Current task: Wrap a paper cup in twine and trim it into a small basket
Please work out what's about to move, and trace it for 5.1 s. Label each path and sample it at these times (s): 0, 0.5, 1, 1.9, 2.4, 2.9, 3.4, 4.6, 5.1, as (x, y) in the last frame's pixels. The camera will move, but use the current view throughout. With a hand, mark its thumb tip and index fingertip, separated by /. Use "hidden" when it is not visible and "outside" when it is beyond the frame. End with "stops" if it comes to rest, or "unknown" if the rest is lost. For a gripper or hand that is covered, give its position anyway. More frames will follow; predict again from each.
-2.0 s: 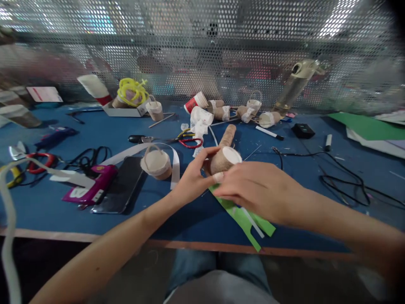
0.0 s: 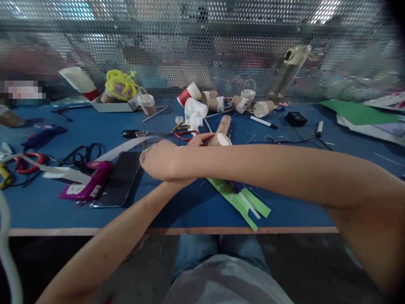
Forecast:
twine-wrapped paper cup: hidden hidden (227, 143) (224, 154) (225, 155) (215, 145) (212, 141) (208, 142) (209, 146)
blue hot glue gun: (235, 186) (235, 186) (235, 186) (235, 186) (235, 186) (234, 188) (234, 188) (275, 190) (266, 191)

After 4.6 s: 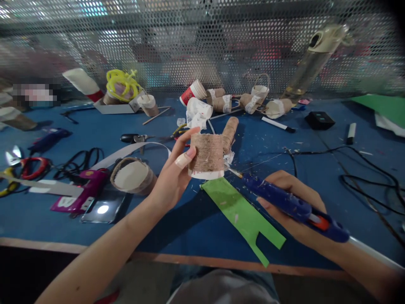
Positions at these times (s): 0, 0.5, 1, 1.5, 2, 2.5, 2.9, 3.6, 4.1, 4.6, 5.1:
twine-wrapped paper cup: (207, 156) (208, 162) (209, 163) (209, 162) (209, 162) (209, 163) (208, 162) (212, 163) (210, 162) (210, 160) (210, 158)
blue hot glue gun: (288, 203) (279, 201) (281, 208) (282, 207) (281, 204) (279, 203) (278, 205) (282, 210) (280, 202) (283, 194) (252, 202)
left hand: (193, 151)/(198, 132) (203, 156)/(206, 140) (206, 165)/(206, 138) (205, 164)/(205, 137) (204, 163)/(204, 137) (206, 165)/(207, 138) (206, 162)/(208, 140) (202, 159)/(206, 137) (200, 157)/(204, 136) (201, 156)/(200, 136) (202, 157)/(200, 137)
right hand: (263, 200)/(270, 201) (262, 200)/(267, 203) (259, 204)/(269, 207) (264, 203)/(274, 208) (267, 203)/(280, 206) (266, 203)/(281, 206) (265, 205)/(280, 208) (266, 206)/(280, 211) (266, 202)/(283, 207) (268, 198)/(280, 202) (256, 211)/(242, 189)

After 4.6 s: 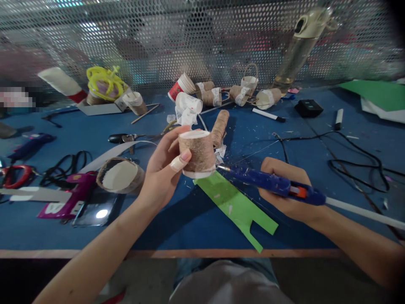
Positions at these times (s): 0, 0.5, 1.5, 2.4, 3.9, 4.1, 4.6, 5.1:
twine-wrapped paper cup: (197, 154) (197, 152) (215, 171) (216, 170) (219, 173) (218, 172) (204, 159) (196, 153)
blue hot glue gun: (272, 182) (244, 193) (243, 206) (243, 206) (243, 206) (243, 206) (240, 203) (238, 200)
left hand: (188, 150)/(186, 130) (189, 151)/(185, 131) (208, 171)/(210, 147) (211, 173)/(212, 149) (210, 172)/(213, 151) (214, 175)/(215, 151) (202, 165)/(197, 133) (188, 150)/(189, 129)
right hand: (259, 187)/(270, 190) (249, 201)/(234, 181) (241, 196)/(241, 196) (240, 189)/(243, 191) (239, 184)/(244, 187) (239, 184)/(242, 186) (246, 196)/(242, 190) (260, 200)/(238, 194)

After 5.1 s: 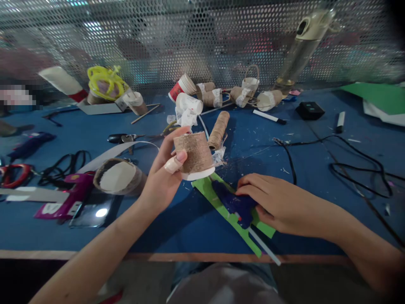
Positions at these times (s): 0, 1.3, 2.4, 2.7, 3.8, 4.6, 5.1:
twine-wrapped paper cup: (195, 155) (199, 160) (200, 159) (203, 159) (196, 153) (214, 170) (211, 165)
blue hot glue gun: (237, 203) (281, 196) (278, 200) (274, 205) (245, 205) (240, 208) (240, 208)
left hand: (186, 152)/(187, 131) (199, 170)/(197, 137) (196, 165)/(200, 142) (197, 166)/(200, 142) (186, 151)/(194, 140) (206, 179)/(208, 151) (209, 172)/(206, 146)
right hand: (259, 203)/(237, 197) (264, 193)/(277, 195) (267, 185)/(278, 196) (265, 183)/(276, 199) (250, 201)/(241, 194) (238, 194)/(235, 184) (248, 193)/(248, 197)

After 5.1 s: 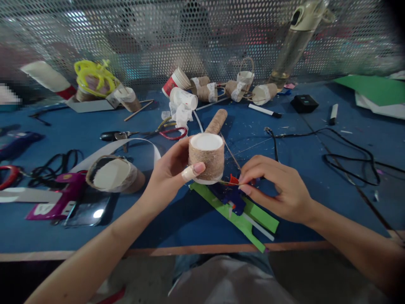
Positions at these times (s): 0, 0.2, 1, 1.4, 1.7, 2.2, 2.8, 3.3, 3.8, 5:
twine-wrapped paper cup: (206, 159) (208, 160) (213, 167) (215, 169) (216, 169) (204, 165) (183, 142) (180, 143) (175, 144) (214, 173)
blue hot glue gun: (230, 194) (230, 194) (230, 194) (230, 194) (230, 194) (230, 194) (230, 194) (230, 194) (229, 193) (282, 156)
spool of jute twine: (216, 123) (216, 123) (216, 123) (216, 123) (216, 123) (216, 123) (218, 126) (236, 100) (235, 104) (235, 104)
left hand: (204, 165)/(200, 140) (204, 166)/(202, 142) (205, 172)/(208, 148) (206, 173)/(211, 150) (207, 176)/(213, 148) (200, 183)/(201, 143) (180, 154)/(179, 131) (176, 150)/(181, 127) (161, 141)/(176, 131) (209, 192)/(211, 153)
right hand: (243, 185)/(244, 188) (243, 182)/(245, 185) (239, 180)/(242, 184) (237, 181)/(239, 185) (236, 183)/(237, 185) (232, 173)/(228, 171) (254, 72)/(244, 87) (274, 135)/(262, 121) (251, 192)/(232, 183) (247, 169)/(230, 158)

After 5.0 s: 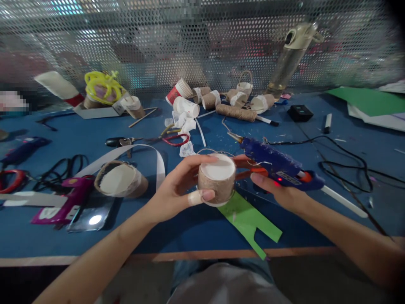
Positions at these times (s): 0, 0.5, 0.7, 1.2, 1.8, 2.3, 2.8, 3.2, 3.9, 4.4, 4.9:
twine-wrapped paper cup: (216, 179) (204, 170) (201, 168) (199, 167) (200, 165) (199, 164) (200, 163) (198, 163) stops
blue hot glue gun: (278, 164) (284, 171) (274, 190) (269, 197) (261, 204) (259, 200) (259, 202) (260, 198) (261, 196) (263, 197) (264, 190)
left hand: (212, 197)/(214, 161) (202, 177)/(201, 150) (195, 171)/(197, 143) (196, 172)/(196, 143) (207, 174)/(198, 146) (208, 172)/(198, 147) (206, 172)/(198, 147) (203, 169)/(196, 145) (196, 163)/(195, 140) (194, 163)/(195, 139) (191, 157)/(193, 137)
right hand: (247, 175)/(231, 165) (255, 181)/(257, 172) (256, 198)/(261, 191) (257, 199)/(261, 196) (255, 194)/(262, 201) (251, 189)/(264, 196) (252, 190)/(263, 197) (254, 186)/(267, 195) (256, 182)/(270, 194) (258, 182)/(270, 194) (258, 185)/(270, 189)

